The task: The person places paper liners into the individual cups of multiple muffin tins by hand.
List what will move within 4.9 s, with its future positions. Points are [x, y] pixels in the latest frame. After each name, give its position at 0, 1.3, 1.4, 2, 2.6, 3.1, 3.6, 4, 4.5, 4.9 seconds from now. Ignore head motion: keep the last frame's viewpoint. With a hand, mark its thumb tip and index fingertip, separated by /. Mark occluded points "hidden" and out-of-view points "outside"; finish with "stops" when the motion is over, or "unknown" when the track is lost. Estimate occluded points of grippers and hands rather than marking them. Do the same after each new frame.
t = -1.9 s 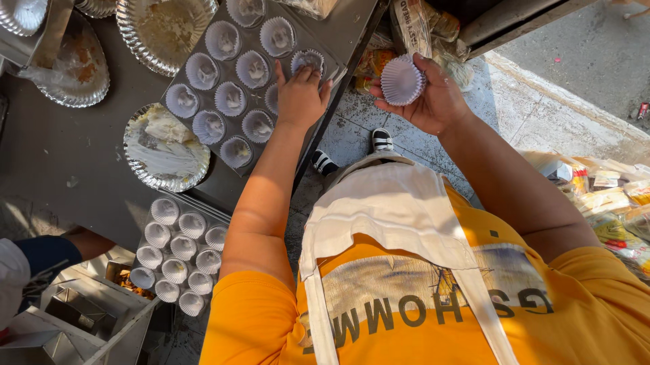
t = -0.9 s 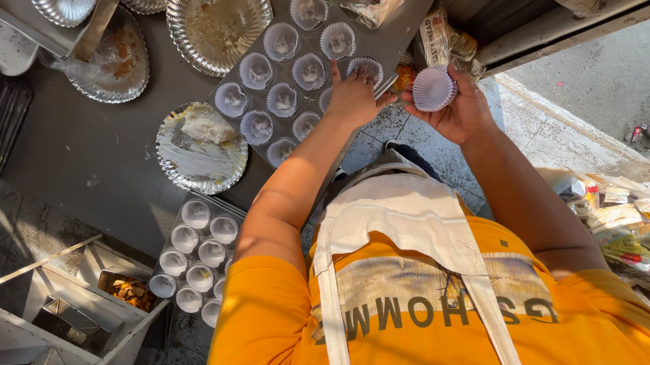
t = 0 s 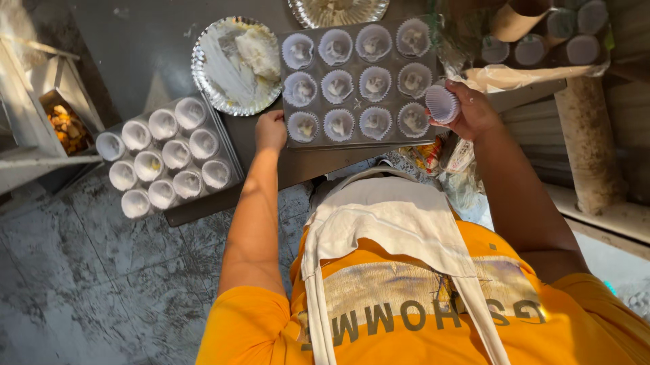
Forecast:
muffin tin filled with paper liners: [357, 84] [175, 173] [164, 184] [160, 164] stops
stack of white paper liners: [442, 103] [260, 172] [241, 181] [229, 184] [328, 160] [361, 139] [372, 134] [371, 133] [381, 131] [402, 134]
white paper liner: [413, 120] [221, 200] [205, 210] [189, 169] stops
white paper liner: hidden hidden hidden hidden hidden [287, 106] [240, 51] [254, 62] [262, 88] [284, 67]
left hand: [279, 117]/[283, 111] [151, 212]/[149, 206] [143, 223]/[142, 216] [116, 213]/[112, 208] [321, 180]/[326, 173] [289, 130]/[279, 127] [250, 67]/[248, 60] [266, 73]/[267, 61] [262, 90]/[267, 85] [277, 66]/[285, 60]
right hand: [451, 82]/[438, 88] [248, 162]/[256, 146] [225, 172]/[237, 157] [214, 173]/[228, 158] [340, 138]/[320, 147] [370, 118]/[348, 129] [385, 116]/[362, 120] [386, 116]/[363, 118] [398, 114]/[372, 115] [420, 116]/[391, 118]

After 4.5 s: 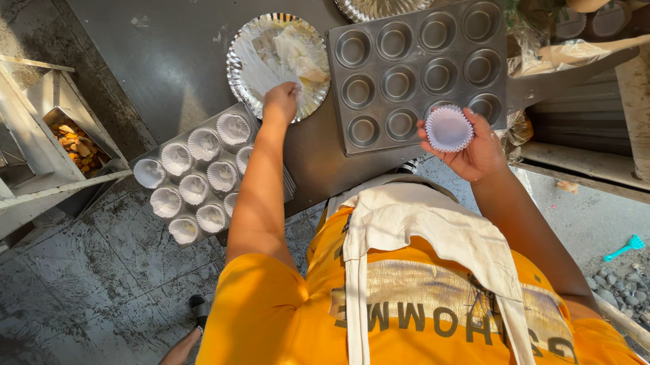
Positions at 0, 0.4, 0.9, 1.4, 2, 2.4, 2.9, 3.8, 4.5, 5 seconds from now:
stack of white paper liners: [449, 129] [474, 130] [485, 139] [475, 137] [486, 126] [486, 127] [480, 127] [492, 89] [524, 69] [484, 85]
white paper liner: [291, 88] [320, 64] [305, 41] stops
cardboard box of liner stacks: [584, 25] [584, 25] [584, 25] [584, 25] [584, 25] [584, 25] [584, 25] [565, 10] [578, 10] outside
left hand: [294, 91]/[297, 85] [321, 66]/[328, 59] [330, 60]/[325, 49] [345, 53]/[327, 51] [472, 148]/[487, 144] [479, 151]/[489, 143] [475, 150]/[481, 147] [479, 112]/[482, 105] [510, 92]/[515, 83] [476, 107]/[478, 102]
right hand: [469, 108]/[435, 111] [497, 109]/[459, 113] [511, 120]/[473, 121] [504, 117]/[462, 118] [509, 111]/[480, 114] [507, 110]/[480, 113] [508, 113]/[472, 115] [549, 49]/[528, 52] [513, 36]/[501, 32] outside

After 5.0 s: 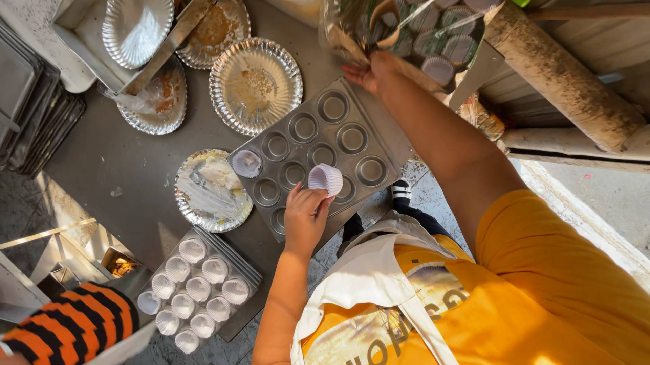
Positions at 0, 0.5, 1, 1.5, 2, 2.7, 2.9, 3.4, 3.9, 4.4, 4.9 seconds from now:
stack of white paper liners: [325, 180] [303, 195] [304, 202] [333, 193] [319, 196] [321, 209] [323, 201] [330, 183] [353, 174] [334, 182] [288, 204]
white paper liner: [247, 163] [255, 166] [274, 144] [244, 155] stops
white paper liner: hidden hidden hidden hidden [232, 219] [200, 183] [195, 197] [226, 165] [264, 137] [234, 163] [234, 163]
gray metal muffin tin: [309, 163] [318, 165] [338, 142] [304, 150] stops
cardboard box of liner stacks: [416, 35] [389, 52] stops
left hand: [329, 198]/[326, 195] [310, 210]/[305, 207] [312, 218]/[306, 215] [343, 210]/[337, 205] [252, 221]/[246, 217] [214, 187]/[213, 180] [212, 197]/[212, 188] [236, 166]/[238, 158] [287, 148]/[285, 139] [294, 160]/[286, 146] [289, 225]/[284, 226]
right hand: [371, 51]/[358, 51] [351, 118]/[366, 105] [370, 95]/[387, 85] [361, 168]/[338, 174] [320, 181]/[310, 183] [320, 193]/[312, 191] [323, 185]/[315, 185] [332, 167]/[320, 171] [355, 157]/[341, 160] [333, 165]/[323, 170] [291, 183]/[284, 188]

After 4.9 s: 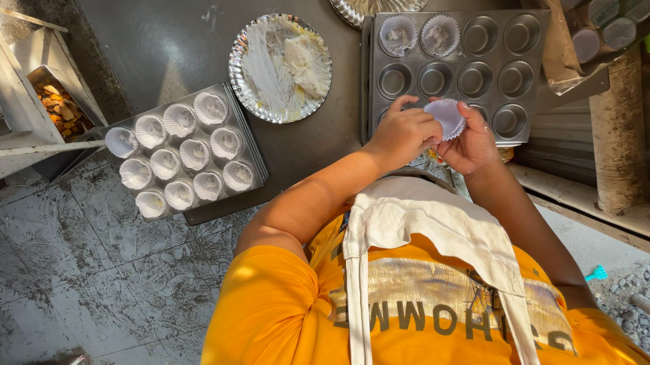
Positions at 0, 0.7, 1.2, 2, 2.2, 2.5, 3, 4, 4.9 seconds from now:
stack of white paper liners: [445, 119] [460, 144] [468, 142] [489, 136] [487, 134] [471, 128] [442, 116] [434, 120] [451, 124]
white paper liner: hidden [298, 53] [299, 63] [380, 79] [382, 77] [384, 78] [399, 82] stops
white paper liner: hidden hidden hidden hidden hidden hidden hidden [411, 112] [298, 80]
left hand: [437, 140]/[435, 138] [303, 71]/[303, 65] [305, 78]/[305, 74] [381, 103]/[385, 93] [396, 108]/[382, 94] [409, 107]/[390, 84] [431, 141]/[440, 135] [398, 136]/[403, 130] [304, 94]/[307, 88]
right hand: [464, 102]/[435, 101] [487, 129]/[458, 127] [494, 129]/[465, 127] [517, 121]/[484, 118] [514, 119]/[480, 117] [495, 109]/[461, 110] [462, 97]/[433, 102] [452, 98]/[423, 102] [474, 103]/[443, 106]

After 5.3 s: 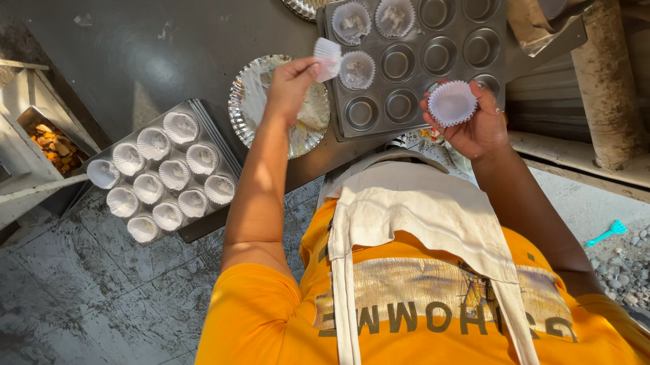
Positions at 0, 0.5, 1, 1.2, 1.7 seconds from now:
stack of white paper liners: [452, 103] [486, 110] [469, 106] [464, 105] [435, 110]
white paper liner: [326, 59] [403, 62] [405, 63] [407, 69] [407, 69]
foil plate with white shortening: [278, 106] [278, 106] [278, 106] [278, 106] [283, 92]
left hand: [317, 67]/[323, 61] [397, 86]/[398, 76] [416, 95]/[406, 68] [357, 106]/[347, 67] [299, 140]/[294, 96]
right hand: [477, 80]/[443, 85] [516, 89]/[479, 88] [497, 83]/[460, 86] [489, 83]/[454, 87] [456, 88]/[424, 92]

